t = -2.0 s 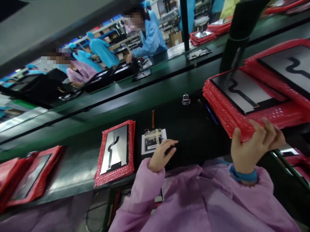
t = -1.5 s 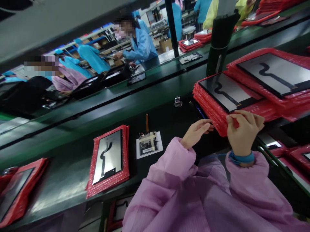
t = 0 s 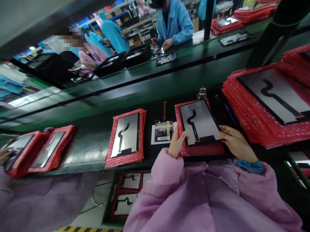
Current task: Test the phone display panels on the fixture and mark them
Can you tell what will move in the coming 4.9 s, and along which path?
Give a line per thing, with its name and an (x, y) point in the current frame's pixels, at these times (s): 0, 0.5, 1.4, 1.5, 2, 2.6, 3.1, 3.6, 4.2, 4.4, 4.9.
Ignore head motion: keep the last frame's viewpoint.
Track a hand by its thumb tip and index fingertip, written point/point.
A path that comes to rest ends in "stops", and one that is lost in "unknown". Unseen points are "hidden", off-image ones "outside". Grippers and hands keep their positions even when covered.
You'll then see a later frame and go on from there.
orange test ribbon cable: (165, 111) (165, 111) (165, 111) (166, 107) (160, 109) (165, 109) (169, 116) hidden hidden hidden hidden
left hand: (186, 131)/(181, 126) (187, 148)/(181, 134) (169, 114)/(165, 107) (167, 115)/(164, 106) (163, 104)/(166, 106) (168, 106)/(171, 110) (173, 113)/(174, 118) (177, 120)/(178, 123) stops
right hand: (215, 131)/(216, 127) (211, 134)/(213, 129) (186, 121)/(185, 110) (186, 125)/(186, 111) (186, 126)/(186, 113) (187, 125)/(184, 114) (184, 113)/(181, 116) (182, 121)/(183, 124) stops

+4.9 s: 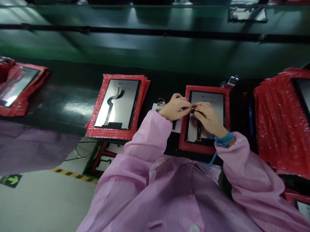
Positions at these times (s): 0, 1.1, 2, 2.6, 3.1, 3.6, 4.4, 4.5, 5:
display panel with black flex cable: (205, 118) (205, 118) (205, 118) (205, 118) (205, 118) (205, 118) (208, 116) (209, 115) (176, 109)
left hand: (189, 109)/(188, 113) (190, 111)/(188, 114) (191, 111)/(190, 112) (171, 126)/(175, 118) (172, 126)/(177, 119) (171, 126)/(176, 119) (189, 134)/(189, 128) (188, 129)/(187, 129) (178, 99)/(186, 96)
right hand: (194, 112)/(193, 116) (193, 113)/(194, 118) (192, 113)/(191, 116) (206, 102)/(203, 100) (229, 115)/(225, 111) (221, 140)/(222, 133) (225, 140)/(228, 131) (225, 144)/(230, 130) (191, 131)/(188, 118)

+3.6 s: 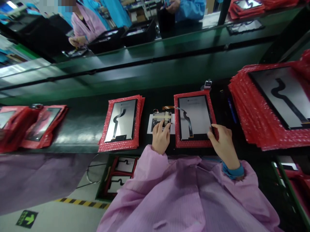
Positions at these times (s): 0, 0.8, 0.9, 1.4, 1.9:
display panel with black flex cable: (195, 117) (195, 115) (193, 113) (166, 114) (167, 112)
left hand: (167, 130)/(171, 124) (182, 132)/(182, 128) (179, 128)/(180, 129) (163, 105)/(170, 102) (154, 111)/(158, 106)
right hand: (209, 132)/(210, 126) (208, 130)/(211, 122) (204, 131)/(207, 120) (177, 127)/(176, 119) (184, 123)/(186, 113)

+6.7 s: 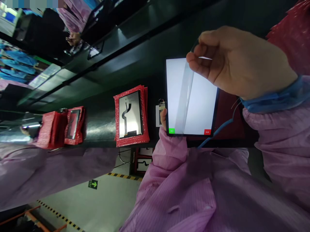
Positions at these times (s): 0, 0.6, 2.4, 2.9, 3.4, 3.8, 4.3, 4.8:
display panel with black flex cable: (191, 97) (191, 98) (188, 94) (189, 96) (193, 96) (196, 96) (204, 98) (204, 100)
clear protective film: (186, 93) (186, 92) hidden (192, 91) hidden hidden hidden hidden

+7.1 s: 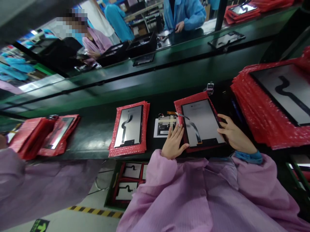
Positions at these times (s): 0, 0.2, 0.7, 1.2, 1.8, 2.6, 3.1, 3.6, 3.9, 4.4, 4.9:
orange test ribbon cable: (171, 113) (171, 113) (171, 113) (171, 113) (176, 113) hidden hidden hidden (176, 116) (172, 103) (172, 103)
left hand: (190, 144)/(184, 128) (189, 143)/(185, 128) (182, 145)/(184, 129) (184, 145)/(184, 129) (176, 108)/(177, 110) (179, 119)/(178, 122) (179, 118)/(180, 122) (179, 117)/(179, 121) (179, 114)/(177, 119) (185, 121)/(180, 109) (192, 136)/(194, 122)
right hand: (216, 129)/(217, 114) (221, 125)/(222, 109) (214, 129)/(216, 113) (215, 127)/(213, 117) (182, 115)/(180, 116) (184, 119)/(182, 120) (183, 119)/(184, 120) (182, 119)/(183, 120) (184, 117)/(185, 119) (207, 99)/(208, 97) (211, 95)/(208, 96)

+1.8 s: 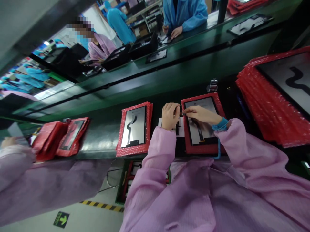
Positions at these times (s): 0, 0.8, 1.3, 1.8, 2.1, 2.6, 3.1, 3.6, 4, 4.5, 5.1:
display panel with black flex cable: (203, 121) (203, 121) (203, 121) (203, 121) (203, 121) (202, 123) (203, 119) (204, 116) (176, 115) (134, 125) (134, 128)
red bubble-wrap sleeve: (203, 124) (203, 124) (203, 124) (203, 124) (203, 124) (202, 126) (203, 123) (205, 119) (177, 117) (135, 128) (134, 130)
orange test ribbon cable: (178, 112) hidden hidden hidden (179, 115) (174, 103) stops
left hand: (178, 108)/(180, 110) (181, 118)/(180, 121) (182, 117)/(182, 121) (182, 116)/(182, 121) (181, 113)/(180, 118) (187, 120)/(182, 108) (196, 135)/(197, 121) (192, 129)/(178, 118) (163, 128)/(161, 120) (128, 132)/(125, 131) unknown
right hand: (185, 114)/(183, 115) (187, 118)/(185, 119) (186, 118)/(186, 120) (185, 118)/(186, 119) (187, 116)/(188, 118) (210, 97)/(211, 95) (214, 92)/(211, 93) (216, 87)/(222, 80) (215, 86)/(212, 84) (210, 94)/(216, 78) (209, 92)/(212, 79)

